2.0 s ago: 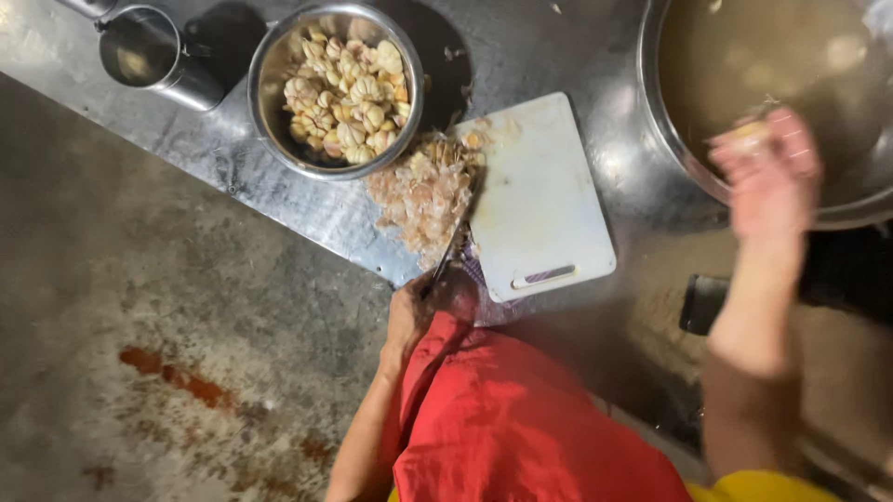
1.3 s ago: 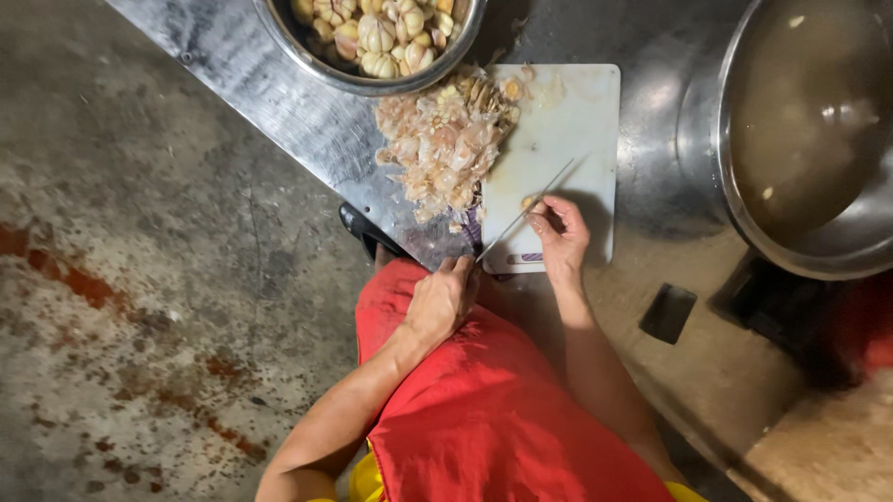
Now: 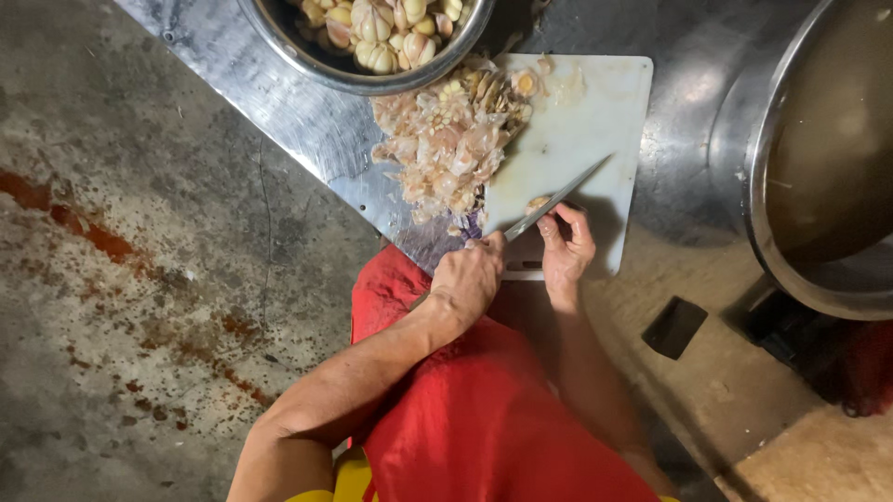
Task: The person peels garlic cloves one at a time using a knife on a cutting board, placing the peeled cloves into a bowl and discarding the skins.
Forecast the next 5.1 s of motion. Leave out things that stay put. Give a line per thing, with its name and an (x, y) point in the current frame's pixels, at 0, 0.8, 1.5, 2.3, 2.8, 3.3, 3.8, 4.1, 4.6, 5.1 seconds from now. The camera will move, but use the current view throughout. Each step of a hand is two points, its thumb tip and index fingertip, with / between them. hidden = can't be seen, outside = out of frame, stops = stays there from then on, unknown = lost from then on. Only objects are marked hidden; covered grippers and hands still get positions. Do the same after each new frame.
kitchen knife: (541, 211) (512, 230) (494, 230) (566, 283) (513, 258) (530, 271) (494, 251) (508, 238) (509, 244) (504, 246)
garlic bulb: (543, 208) (536, 208) (540, 213) (538, 249) (536, 260) (545, 265) (536, 266) (526, 257) stops
left hand: (488, 256)/(483, 249) (460, 270)/(458, 263) (443, 269)/(441, 263) (517, 324)/(517, 254) (498, 284)/(513, 257) (510, 303)/(517, 256) (499, 267)/(509, 230) (490, 265)/(509, 237) (490, 260)/(511, 260) (487, 255)/(504, 259)
right hand: (541, 218)/(551, 207) (534, 217)/(548, 206) (541, 212)/(555, 202) (540, 263)/(543, 233) (536, 270)/(533, 243) (540, 264)/(548, 232) (545, 275)/(552, 254) (548, 256)/(543, 231) (535, 261)/(532, 225) (526, 256)/(531, 230)

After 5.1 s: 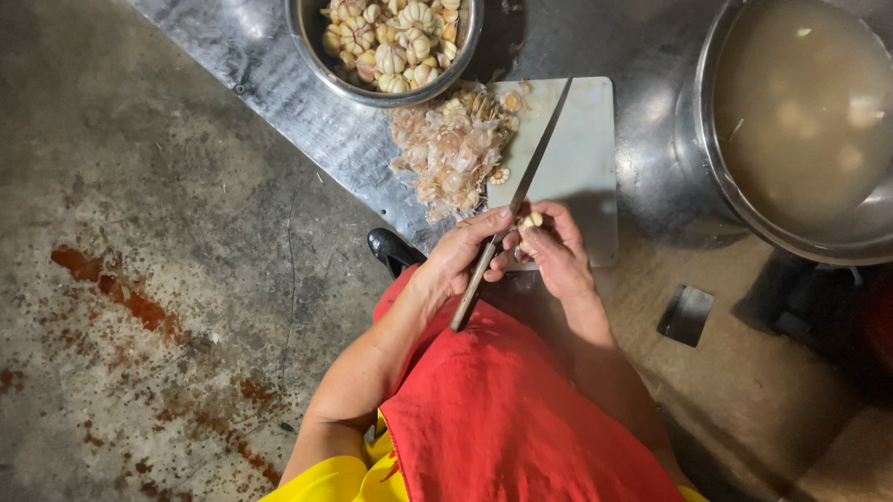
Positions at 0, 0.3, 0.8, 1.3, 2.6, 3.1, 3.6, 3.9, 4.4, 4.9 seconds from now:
kitchen knife: (516, 204) (500, 190) (499, 198) (583, 215) (488, 184) (450, 226) (514, 163) (583, 209) (527, 193) (510, 187)
garlic bulb: (530, 227) (531, 232) (533, 237) (550, 217) (537, 232) (474, 110) (527, 199) (558, 220) (538, 212) (537, 212)
left hand: (503, 210)/(517, 218) (489, 195)/(505, 207) (502, 203)/(517, 212) (548, 260)/(538, 205) (474, 188)/(489, 191) (462, 207)/(473, 203) (494, 206)/(494, 166) (530, 252)/(536, 202) (506, 206)/(527, 213) (502, 204)/(506, 185)
right hand: (534, 228)/(536, 207) (548, 229)/(537, 213) (539, 239)/(537, 226) (566, 220)/(555, 206) (558, 236)/(542, 208) (474, 78)/(471, 57) (545, 205)/(541, 182) (557, 233)/(557, 201) (543, 226)/(548, 201) (540, 224)/(546, 205)

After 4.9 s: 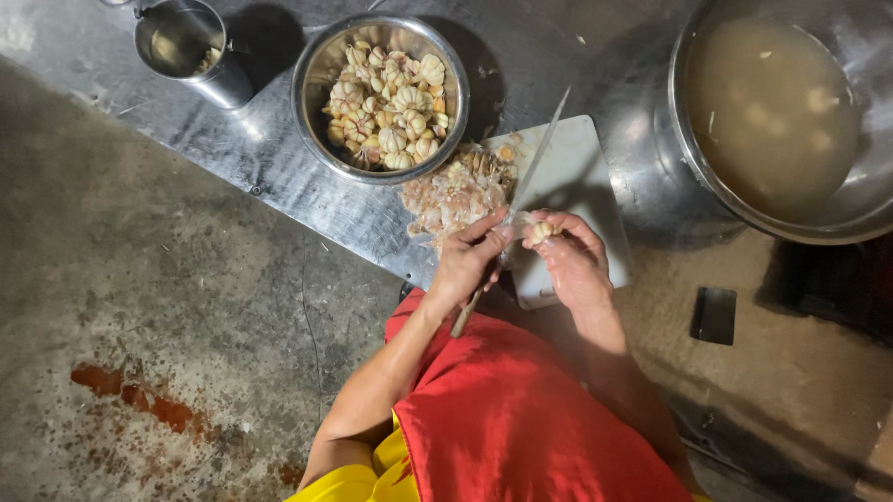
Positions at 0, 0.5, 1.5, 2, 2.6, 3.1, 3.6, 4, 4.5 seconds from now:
kitchen knife: (512, 213) (571, 214) (475, 259) (463, 206) (584, 205) (569, 209) (518, 210) (493, 200) (586, 219)
garlic bulb: (540, 231) (557, 223) (476, 126) (520, 177) (548, 219) (546, 217) (543, 216) (559, 217) (563, 235)
left hand: (507, 228)/(509, 213) (544, 260)/(543, 218) (481, 226)/(490, 219) (462, 212)/(477, 221) (538, 259)/(536, 215) (536, 255)/(541, 220) (503, 225)/(523, 224) (488, 210)/(503, 215) (546, 268)/(545, 223)
right hand: (545, 242)/(547, 224) (554, 234)/(561, 213) (484, 111)/(472, 103) (549, 171)/(516, 162) (571, 225)/(545, 214) (572, 225)/(548, 221) (537, 235)/(556, 199) (559, 233)/(565, 202) (549, 248)/(558, 217)

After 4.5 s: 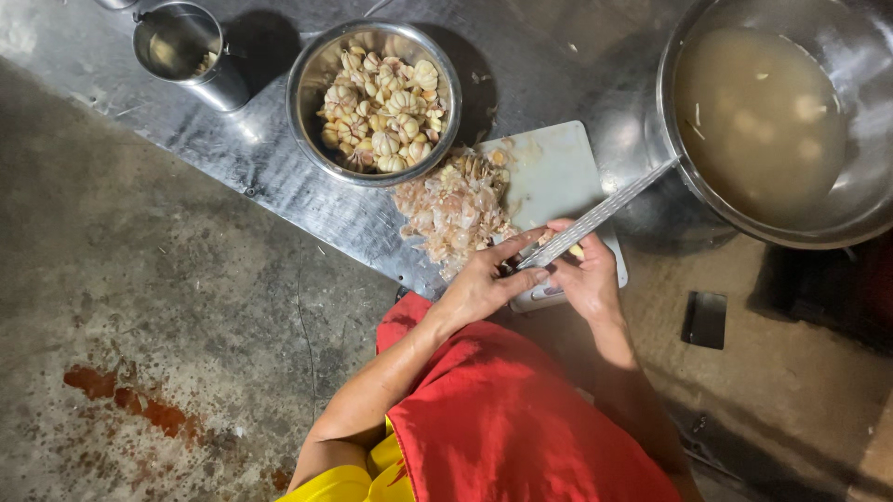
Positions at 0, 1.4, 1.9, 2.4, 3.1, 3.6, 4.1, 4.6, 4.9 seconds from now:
kitchen knife: (580, 227) (465, 203) (547, 229) (570, 231) (516, 232) (510, 236) (534, 235) (532, 237) (546, 242)
garlic bulb: (560, 243) (567, 226) (553, 239) (545, 241) (538, 240) (552, 230) (551, 238) (544, 250) (541, 265)
left hand: (541, 276)/(540, 232) (459, 210)/(468, 218) (532, 263)/(526, 225) (540, 275)/(532, 237) (513, 232)/(517, 256) (498, 233)/(511, 230) (521, 256)/(536, 234) (516, 255)/(534, 235) (532, 263)/(542, 245)
right hand: (545, 256)/(554, 225) (577, 237)/(577, 205) (546, 255)/(548, 223) (542, 256)/(542, 229) (537, 252)/(538, 226) (561, 242)/(561, 217) (546, 252)/(545, 227) (540, 258)/(534, 242) (551, 245)/(535, 242)

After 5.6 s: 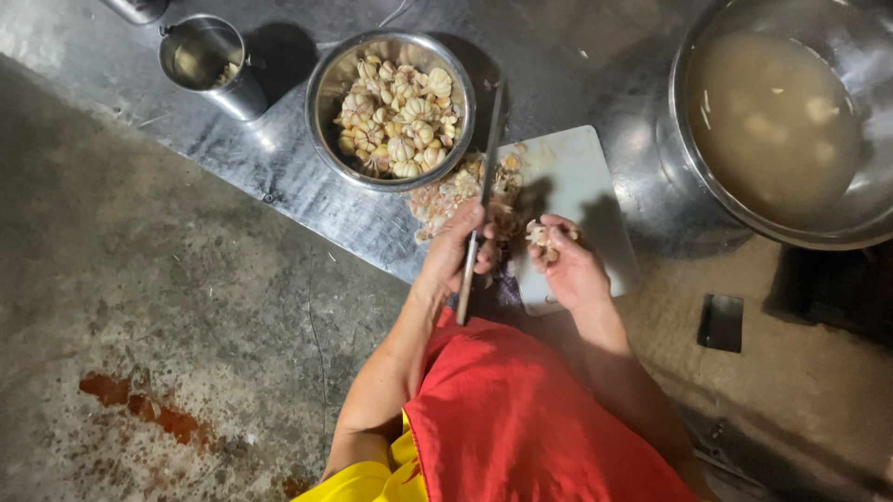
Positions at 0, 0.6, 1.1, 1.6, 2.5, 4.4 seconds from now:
kitchen knife: (484, 204) (486, 217) (495, 210) (491, 197) (478, 252) (543, 273)
garlic bulb: (543, 237) (535, 223) (519, 244) (528, 237) hidden hidden
left hand: (477, 211)/(494, 210) (490, 225)/(501, 229) (500, 239)/(507, 232) (497, 234)/(501, 231) (482, 273)/(490, 281) (536, 291)/(534, 287)
right hand: (556, 232)/(549, 220) (549, 216)/(542, 203) (514, 246)/(507, 232) (515, 241)/(508, 227) (666, 124)/(677, 102) unknown

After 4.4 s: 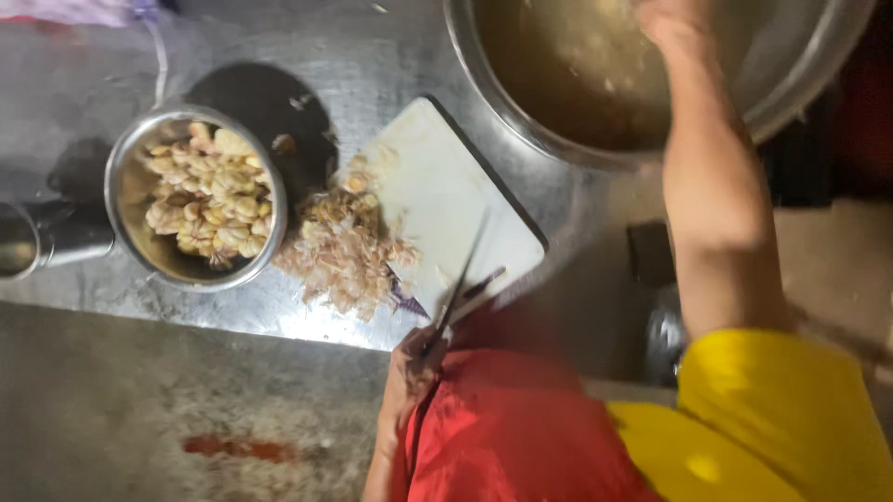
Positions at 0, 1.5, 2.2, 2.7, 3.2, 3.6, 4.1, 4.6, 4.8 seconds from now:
kitchen knife: (449, 307) (404, 269) (412, 259) (420, 238) (424, 219) (424, 263) (374, 280) (393, 296) (363, 314)
garlic bulb: hidden (441, 220) (444, 221) (436, 224) (443, 218) (446, 214) (422, 256) (422, 278) (409, 301)
left hand: (445, 338)/(446, 325) (399, 335)/(393, 314) (403, 326)/(401, 319) (410, 303)/(404, 290) (422, 270)/(413, 258) (413, 310)/(411, 297) (384, 328)/(363, 294) (389, 347)/(368, 304) (364, 334)/(367, 304)

